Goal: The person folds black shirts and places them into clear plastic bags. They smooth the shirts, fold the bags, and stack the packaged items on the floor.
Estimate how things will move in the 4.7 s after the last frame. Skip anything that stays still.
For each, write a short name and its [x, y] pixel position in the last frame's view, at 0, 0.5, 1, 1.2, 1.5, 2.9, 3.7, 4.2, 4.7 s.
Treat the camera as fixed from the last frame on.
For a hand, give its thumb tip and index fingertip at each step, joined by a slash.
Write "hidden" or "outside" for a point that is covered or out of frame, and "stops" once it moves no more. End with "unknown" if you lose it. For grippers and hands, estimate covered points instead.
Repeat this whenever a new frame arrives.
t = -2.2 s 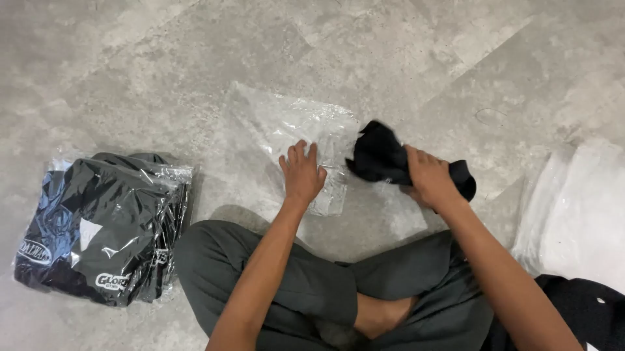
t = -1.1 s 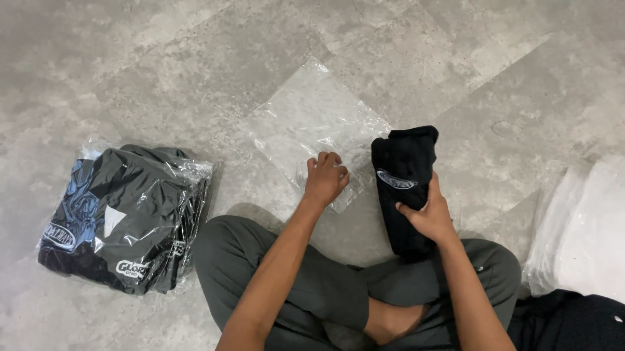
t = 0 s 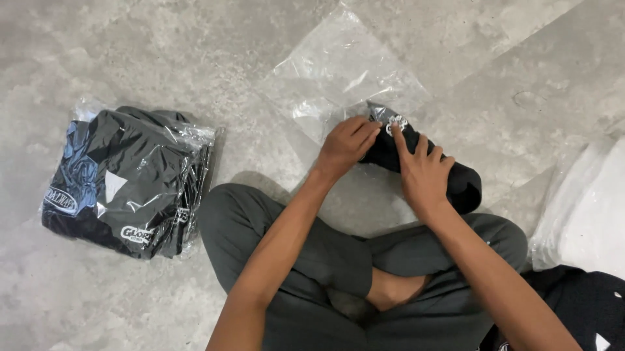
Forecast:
black folded shirt with white logos: [415, 154] [373, 123] [375, 127] [377, 128] [377, 129] [347, 86] [358, 83] [367, 89] [363, 90]
clear plastic bag: [342, 88] [344, 96] [358, 87] [361, 90] [364, 86] [342, 68] [352, 76] [364, 82] [363, 90]
left hand: [382, 128]/[379, 125] [386, 142]/[388, 135] [360, 167]/[321, 153] [360, 162]/[334, 150] [358, 161]/[338, 147] [356, 160]/[353, 152] [364, 118]/[372, 102] [389, 135]/[373, 103] [347, 135]/[322, 137]
right hand: [422, 155]/[395, 122] [383, 151]/[388, 150] [381, 151]/[390, 142] [379, 150]/[390, 140] [377, 144]/[393, 134] [348, 101]/[363, 80] [371, 86]/[379, 80] [378, 92]/[388, 73] [359, 105]/[374, 70]

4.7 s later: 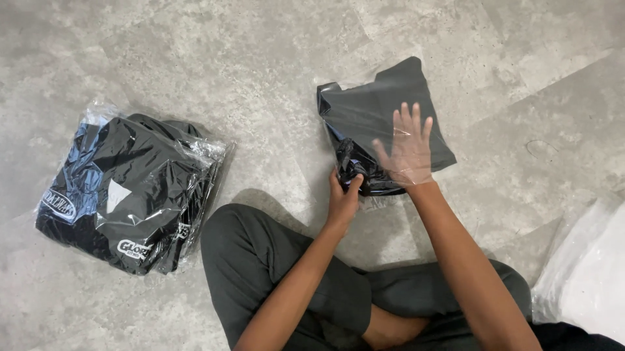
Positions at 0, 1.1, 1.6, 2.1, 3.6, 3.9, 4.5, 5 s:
left hand: [363, 172]/[335, 167] [354, 170]/[338, 171] [345, 175]/[338, 175] [343, 192]/[337, 190] [363, 148]/[352, 122] [365, 156]/[353, 129] [371, 143]/[361, 113] [386, 172]/[374, 129]
right hand: [377, 141]/[396, 109] [358, 142]/[376, 113] [372, 166]/[416, 136] [349, 178]/[368, 136] [380, 150]/[397, 123] [388, 215]/[404, 177] [385, 138]/[395, 108] [390, 169]/[403, 134]

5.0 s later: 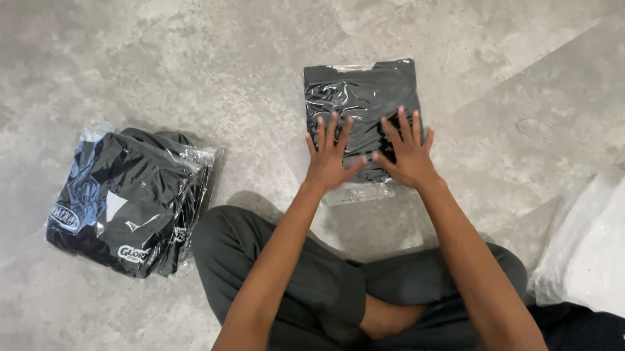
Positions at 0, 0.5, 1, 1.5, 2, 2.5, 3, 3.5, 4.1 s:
black folded shirt with white logos: [363, 119] [364, 116] [366, 111] [366, 105] stops
clear plastic bag: [363, 125] [365, 120] [366, 118] [365, 119] [365, 116] [362, 116] [366, 117] [366, 116] [367, 110]
left hand: [367, 159]/[351, 118] [360, 172]/[363, 158] [354, 163]/[361, 161] [346, 175]/[351, 175] [345, 186]/[350, 177] [308, 190]/[319, 171] [316, 185]/[318, 182] [313, 189]/[317, 184] [316, 181]/[310, 181]
right hand: [371, 155]/[381, 120] [382, 177]/[378, 153] [382, 167]/[380, 151] [394, 174]/[396, 175] [393, 182]/[386, 172] [427, 184]/[416, 170] [419, 195]/[424, 177] [423, 182]/[427, 184] [430, 172]/[429, 177]

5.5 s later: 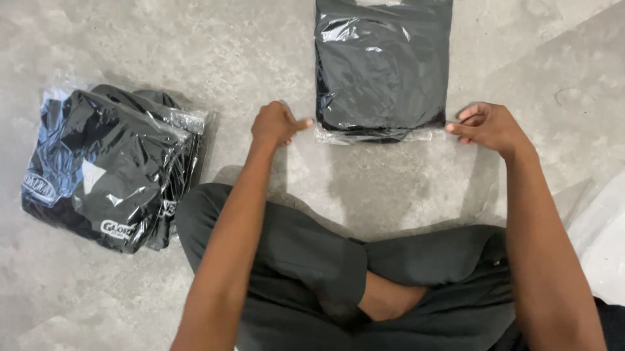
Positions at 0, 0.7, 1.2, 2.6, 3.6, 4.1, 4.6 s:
black folded shirt with white logos: [382, 66] [381, 68] [382, 69] [372, 63] [389, 118] stops
clear plastic bag: [382, 70] [382, 65] [382, 66] [372, 60] [390, 117] stops
left hand: [310, 124]/[296, 130] [379, 129]/[385, 79] [380, 131]/[384, 81] [404, 136]/[410, 127] [331, 97]/[326, 82] [383, 117]/[392, 86] [385, 119]/[390, 88]
right hand: [446, 131]/[461, 122] [374, 125]/[380, 72] [377, 126]/[380, 72] [414, 58]/[429, 41] [460, 173]/[437, 148] [394, 124]/[412, 93] [393, 128]/[409, 97]

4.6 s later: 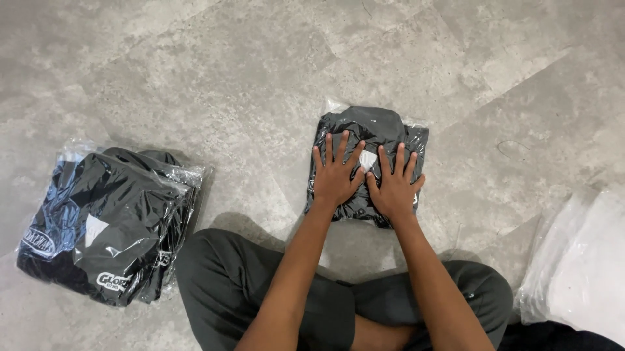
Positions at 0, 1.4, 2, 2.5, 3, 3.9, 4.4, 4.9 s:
black folded shirt with white logos: [368, 164] [365, 162] [366, 170] [350, 220] [119, 250] outside [16, 263] [29, 252]
clear plastic bag: [368, 164] [365, 162] [366, 170] [350, 220] [119, 250] outside [16, 263] [29, 252]
left hand: [362, 167]/[364, 141] [333, 108]/[330, 114] [311, 102]/[298, 112] [316, 184]/[303, 172] [98, 175]/[90, 168] [41, 199]/[10, 181] [64, 194]/[43, 170] [72, 191]/[55, 168]
right hand: [369, 173]/[380, 148] [387, 169]/[394, 148] [389, 179]/[396, 156] [395, 207]/[405, 203] [249, 196]/[256, 192] [99, 246]/[96, 204] [103, 240]/[95, 199] [112, 235]/[105, 196]

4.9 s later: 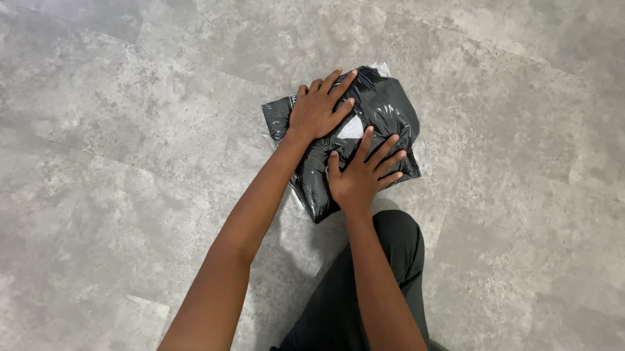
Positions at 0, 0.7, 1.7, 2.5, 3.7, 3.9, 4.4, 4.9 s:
black folded shirt with white logos: [350, 138] [348, 139] [370, 148] stops
clear plastic bag: [350, 138] [348, 139] [370, 148] stops
black folded shirt with white logos: hidden hidden outside outside outside outside outside [522, 281]
left hand: [353, 101]/[355, 73] [352, 101]/[353, 74] [512, 327]/[531, 336] outside outside outside outside [479, 246]/[473, 234]
right hand: [336, 152]/[373, 129] [334, 151]/[371, 127] outside/[527, 346] outside outside outside outside [525, 291]/[527, 288]

